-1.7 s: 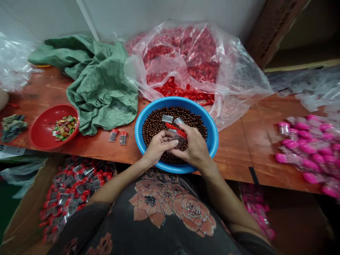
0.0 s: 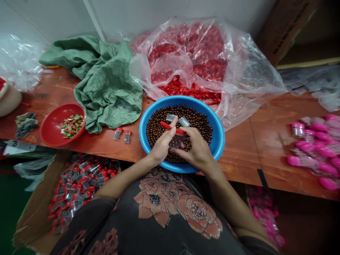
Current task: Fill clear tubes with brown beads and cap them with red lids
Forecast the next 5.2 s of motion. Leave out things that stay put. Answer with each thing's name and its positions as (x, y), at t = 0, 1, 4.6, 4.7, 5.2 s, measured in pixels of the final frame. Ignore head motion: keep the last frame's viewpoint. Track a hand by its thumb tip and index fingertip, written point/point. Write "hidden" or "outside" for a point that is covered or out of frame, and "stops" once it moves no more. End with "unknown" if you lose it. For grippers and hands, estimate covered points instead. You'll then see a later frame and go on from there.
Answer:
bead-filled tube with red lid: (177, 140) (174, 134) (109, 135) stops
left hand: (174, 128)/(179, 119) (171, 118)/(187, 119) (191, 145)/(194, 141) (191, 146)/(196, 141) (188, 142)/(194, 136)
right hand: (173, 148)/(179, 125) (177, 142)/(179, 123) (222, 124)/(224, 118) (227, 124)/(229, 117) (222, 128)/(217, 122)

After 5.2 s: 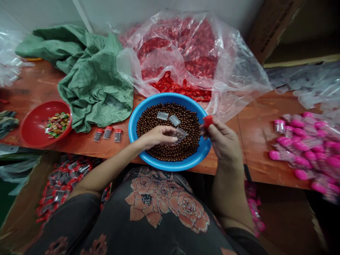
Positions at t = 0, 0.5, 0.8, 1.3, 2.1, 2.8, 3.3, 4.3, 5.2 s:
clear tube: (180, 135) (176, 134) (175, 135) (178, 137) (177, 139) (160, 137) (158, 139) (168, 142) (172, 141)
red lid: (208, 121) (185, 130) (183, 130) (184, 133) (180, 132) (162, 128) (162, 131) (172, 139) (176, 135)
left hand: (177, 141)/(183, 134) (174, 139)/(179, 132) (175, 140)/(180, 132) (176, 142)/(181, 134) (179, 142)/(182, 135) (157, 120)/(170, 123) (155, 121)/(166, 129) (172, 128)/(178, 135) (170, 129)/(168, 133)
right hand: (209, 126)/(204, 120) (187, 136)/(184, 126) (185, 140)/(184, 127) (190, 141)/(190, 135) (174, 146)/(184, 130) (175, 146)/(177, 132) unknown

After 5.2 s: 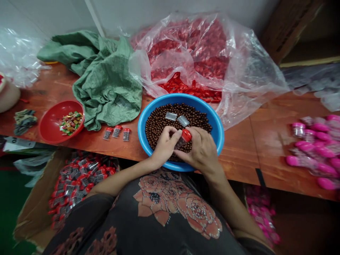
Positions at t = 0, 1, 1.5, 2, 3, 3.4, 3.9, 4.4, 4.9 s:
clear tube: (183, 141) (139, 129) (132, 132) (127, 135) stops
red lid: (186, 135) (141, 123) (134, 127) (129, 130) stops
clear tube: (183, 120) (183, 120) (183, 120) (182, 124) (178, 131) (186, 134) (196, 134) (205, 132) (190, 134)
red lid: hidden hidden hidden hidden (240, 135) (237, 139) (235, 140) (238, 134) (205, 127)
left hand: (181, 129)/(178, 133) (144, 122)/(144, 122) (135, 117)/(136, 116) (190, 128)/(186, 124) (179, 132)/(180, 128) (186, 134)/(184, 134) (193, 139)/(195, 136) (198, 140)/(200, 133) (184, 140)/(185, 133)
right hand: (175, 148)/(186, 128) (190, 135)/(208, 107) (205, 103)/(205, 100) unknown

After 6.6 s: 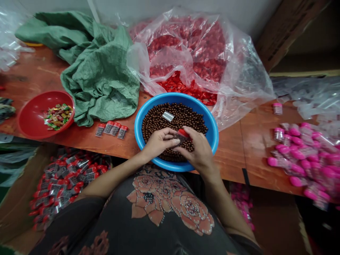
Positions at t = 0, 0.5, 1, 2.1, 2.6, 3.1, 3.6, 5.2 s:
bead-filled tube with red lid: (100, 130) (100, 130) (100, 130) (100, 130) (100, 130) (100, 130) (91, 135) hidden
bead-filled tube with red lid: (108, 127) (108, 127) (108, 127) (108, 127) (108, 127) (102, 129) (95, 131) hidden
red lid: (124, 127) (124, 127) (124, 127) (124, 127) (124, 127) (124, 127) (118, 132) hidden
clear tube: (180, 139) (177, 143) (174, 145) (175, 143) (175, 147) (111, 132) (106, 133) hidden
red lid: (183, 132) (181, 135) (177, 138) (179, 136) (177, 140) (114, 127) (110, 128) hidden
clear tube: (168, 116) (168, 116) (168, 116) (168, 116) (168, 116) (168, 116) (168, 116) (175, 127)
left hand: (180, 142)/(180, 137) (178, 130)/(180, 135) (174, 128)/(182, 130) (179, 123)/(188, 134) (180, 130)/(184, 128) (121, 124)/(121, 124) (121, 133)/(117, 128) (176, 131)/(178, 129)
right hand: (176, 147)/(184, 127) (173, 149)/(181, 130) (170, 151)/(176, 134) (168, 152)/(178, 129) (168, 150)/(176, 135) (172, 144)/(180, 124) (170, 145)/(173, 127) (219, 105)/(220, 100)

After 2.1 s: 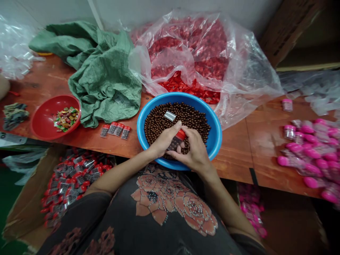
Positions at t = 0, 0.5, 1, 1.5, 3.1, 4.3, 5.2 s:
bead-filled tube with red lid: (105, 130) (105, 130) (105, 130) (95, 135) hidden hidden hidden
bead-filled tube with red lid: (112, 128) (112, 128) (105, 130) (100, 131) hidden hidden hidden
red lid: (127, 128) (127, 128) (127, 128) (121, 132) hidden hidden hidden
clear tube: (176, 142) (176, 146) (115, 132) (110, 133) hidden hidden hidden
red lid: (181, 134) (178, 138) (118, 127) (113, 128) hidden hidden hidden
clear tube: (170, 115) (170, 115) (170, 115) (170, 115) (177, 126) (193, 122) (182, 120)
red lid: hidden hidden hidden hidden (225, 105) (221, 128) (205, 115)
left hand: (179, 121)/(190, 132) (181, 128)/(185, 126) (124, 124)/(124, 124) (125, 133)/(121, 128) (179, 130)/(180, 128) (191, 130)/(198, 120) (182, 128)/(189, 119)
right hand: (170, 150)/(179, 127) (170, 148)/(177, 133) (174, 142)/(181, 123) (172, 144)/(174, 126) (222, 103)/(223, 98) (224, 124)/(232, 122) (211, 119)/(207, 114)

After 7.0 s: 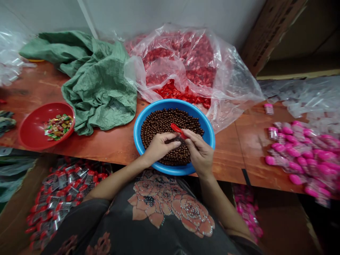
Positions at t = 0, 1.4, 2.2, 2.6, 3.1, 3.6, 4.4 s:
clear tube: (177, 140) (174, 146) (169, 152) (112, 136) (110, 142) stops
red lid: (178, 131) (177, 137) (169, 144) (114, 132) (116, 139) stops
bunch of clear tubes: hidden hidden hidden hidden (113, 113) (126, 105) (169, 113)
left hand: (182, 143)/(186, 137) (160, 123)/(183, 143) (171, 135)/(178, 134) (118, 128)/(121, 127) (116, 114)/(115, 111) (132, 112)/(129, 103) (167, 119)/(172, 105)
right hand: (185, 141)/(184, 132) (171, 150)/(176, 136) (162, 157)/(165, 138) (193, 134)/(197, 121) (175, 135)/(174, 124) (172, 140)/(169, 134) (183, 132)/(180, 125)

